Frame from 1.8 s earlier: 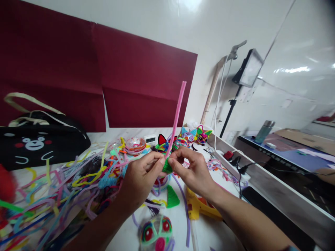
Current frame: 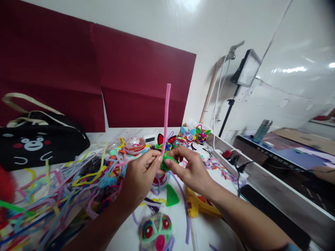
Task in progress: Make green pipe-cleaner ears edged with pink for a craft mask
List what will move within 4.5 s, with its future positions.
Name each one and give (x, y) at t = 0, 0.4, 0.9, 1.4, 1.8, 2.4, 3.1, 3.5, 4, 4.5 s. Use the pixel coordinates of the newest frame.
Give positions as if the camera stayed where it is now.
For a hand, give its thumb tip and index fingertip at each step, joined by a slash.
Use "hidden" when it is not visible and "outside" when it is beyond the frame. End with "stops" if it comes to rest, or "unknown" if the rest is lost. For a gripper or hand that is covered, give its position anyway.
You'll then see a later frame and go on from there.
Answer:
green triangular pipe-cleaner ear: (167, 162) (166, 161) (168, 158) (172, 151) (169, 153) (158, 158) (151, 149) stops
long pink pipe cleaner: (166, 121) (160, 120) (151, 111) (111, 196) (132, 199) (156, 205) (164, 188) (165, 185) (165, 187) (168, 187)
red-handled scissors: hidden hidden hidden hidden hidden (209, 201) (209, 201) (209, 201) (209, 201) (211, 189)
left hand: (164, 157)/(164, 157) (163, 155)/(162, 155) (162, 155)/(161, 149) (162, 151)/(165, 157) (161, 152)/(166, 163) (158, 152)/(154, 159) (150, 147)/(145, 152) (151, 147)/(147, 151) (150, 147)/(146, 151) (153, 148)/(145, 152)
right hand: (168, 161)/(168, 161) (170, 163)/(170, 164) (174, 161)/(173, 161) (181, 161)/(175, 156) (178, 165)/(173, 162) (168, 163)/(162, 159) (204, 185)/(199, 186) (207, 209)/(202, 200) (220, 196)/(217, 196) (222, 198)/(216, 189)

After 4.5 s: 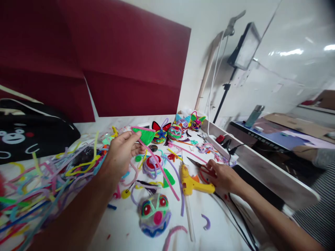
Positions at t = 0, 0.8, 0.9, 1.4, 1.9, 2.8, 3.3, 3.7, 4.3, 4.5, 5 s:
green triangular pipe-cleaner ear: (146, 136) (148, 135) (145, 131) (137, 127) (141, 129) (145, 131) (148, 133) (149, 134) (149, 134) (150, 136) (151, 148)
long pink pipe cleaner: (162, 171) (175, 175) (178, 160) (184, 133) (194, 138) (198, 139) (204, 148) (204, 140) (183, 162) (197, 164) (205, 176)
red-handled scissors: (203, 169) (185, 159) (180, 154) (166, 156) (164, 155) (163, 152) (165, 153) (163, 149) (174, 147) (184, 153) (200, 161)
left hand: (145, 134)/(137, 139) (145, 134)/(139, 139) (142, 132)/(136, 136) (132, 134)/(129, 134) (136, 136)/(134, 137) (140, 137)/(139, 139) (144, 140)/(142, 141) (145, 141)/(144, 142) (145, 138)/(142, 140) (147, 137)/(145, 137) (154, 148)/(149, 146)
right hand: (213, 177)/(208, 170) (185, 163)/(183, 156) (177, 161)/(179, 154) (163, 161)/(167, 152) (162, 158)/(166, 149) (163, 155)/(167, 147) (164, 153)/(166, 150) (165, 153)/(167, 150) (170, 151)/(176, 152) (182, 154)/(189, 157) (202, 164)/(200, 159)

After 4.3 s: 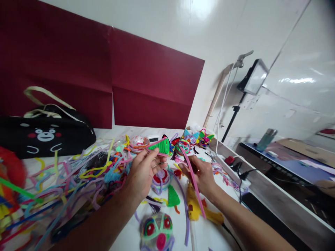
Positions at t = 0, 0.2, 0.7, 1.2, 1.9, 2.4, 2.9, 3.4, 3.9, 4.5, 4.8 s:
green triangular pipe-cleaner ear: (162, 146) (163, 149) (164, 161) (144, 184) (130, 219) (130, 220) (129, 229) stops
green triangular pipe-cleaner ear: (173, 197) (173, 197) (173, 197) (173, 197) (173, 197) (173, 197) (173, 198) (174, 195) (192, 177) (163, 187) (157, 188)
long pink pipe cleaner: (193, 180) (206, 185) (214, 201) (210, 202) (213, 204) hidden hidden hidden (224, 219) (216, 205) (215, 205)
red-handled scissors: (186, 163) (195, 170) (208, 181) (208, 187) (210, 192) (212, 193) stops
left hand: (160, 150)/(157, 152) (162, 150)/(160, 150) (167, 161)/(162, 158) (148, 184)/(142, 180) (134, 213)/(130, 206) (131, 215)/(129, 208) (128, 217)/(128, 212) (126, 214)/(125, 212) (160, 199)/(157, 187) (166, 197)/(160, 198) (159, 199)/(154, 199)
right hand: (181, 166)/(186, 168) (191, 171)/(198, 175) (211, 186)/(208, 179) (210, 188)/(211, 187) (210, 198)/(207, 195) (182, 196)/(180, 191) (173, 196)/(172, 187) (171, 192)/(173, 187) (199, 177)/(201, 172) (207, 183)/(212, 189) (207, 192)/(209, 194)

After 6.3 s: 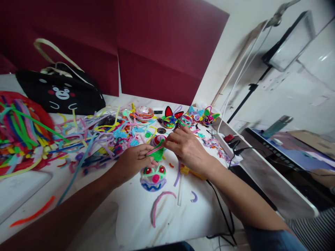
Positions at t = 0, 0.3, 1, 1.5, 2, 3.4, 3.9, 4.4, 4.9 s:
green triangular pipe-cleaner ear: (158, 153) (158, 154) (158, 152) (156, 148) (156, 146) (154, 141) (153, 141) (148, 135) (150, 139)
long pink pipe cleaner: (156, 149) (159, 145) (165, 136) (161, 134) (159, 133) (176, 133) (192, 151) hidden hidden
left hand: (157, 159)/(156, 152) (158, 154)/(157, 153) (157, 152)/(155, 150) (155, 150)/(153, 148) (151, 149)/(152, 146) (151, 148)/(146, 144) (151, 145)/(145, 143) (145, 140)/(141, 139) (148, 143)/(141, 142)
right hand: (166, 145)/(165, 148) (163, 148)/(164, 148) (168, 133)/(169, 131) (163, 134)/(165, 138) (159, 132)/(163, 137) (185, 133)/(185, 133) (192, 154)/(188, 152) (195, 170)/(192, 165) (193, 173)/(191, 166)

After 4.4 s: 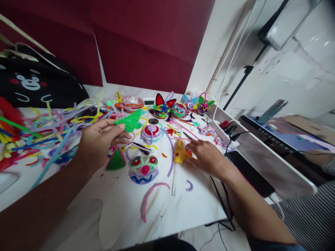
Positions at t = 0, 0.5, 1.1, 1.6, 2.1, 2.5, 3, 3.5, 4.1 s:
yellow hot glue gun: (182, 153) (180, 155) (179, 150) (169, 116) (157, 135) (149, 142) (148, 147) (148, 148) (148, 145)
left hand: (128, 128)/(123, 127) (131, 130)/(123, 131) (131, 130)/(124, 132) (130, 130)/(124, 132) (127, 130)/(122, 132) (128, 133)/(124, 133) (127, 134)/(127, 133) stops
right hand: (188, 158)/(185, 153) (187, 161)/(185, 155) (191, 158)/(183, 145) (166, 135)/(165, 135) (155, 144)/(152, 145) (150, 153)/(149, 151) (150, 155)/(149, 153) (149, 155)/(151, 156) (150, 153)/(154, 155)

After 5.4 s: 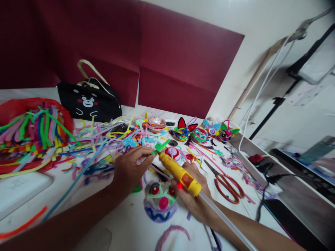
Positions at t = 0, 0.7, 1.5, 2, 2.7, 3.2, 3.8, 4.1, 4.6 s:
green triangular pipe-cleaner ear: (161, 146) (161, 147) (160, 146) (160, 147) (160, 145) (167, 153) (172, 164) stops
yellow hot glue gun: (180, 174) (179, 176) (181, 171) (179, 177) (182, 172) (200, 151) stops
left hand: (154, 155)/(155, 155) (153, 155)/(154, 156) (154, 155)/(154, 155) (152, 155)/(154, 156) (154, 154)/(154, 155) (161, 160)/(158, 159) (165, 165)/(166, 168) (164, 162)/(167, 164) (162, 163)/(166, 169)
right hand: (175, 181)/(180, 186) (175, 182)/(180, 188) (177, 177)/(182, 184) (175, 185)/(179, 190) (177, 177)/(183, 186) (188, 159)/(185, 156) (183, 160)/(185, 159) (183, 161)/(186, 161) (182, 162)/(186, 162)

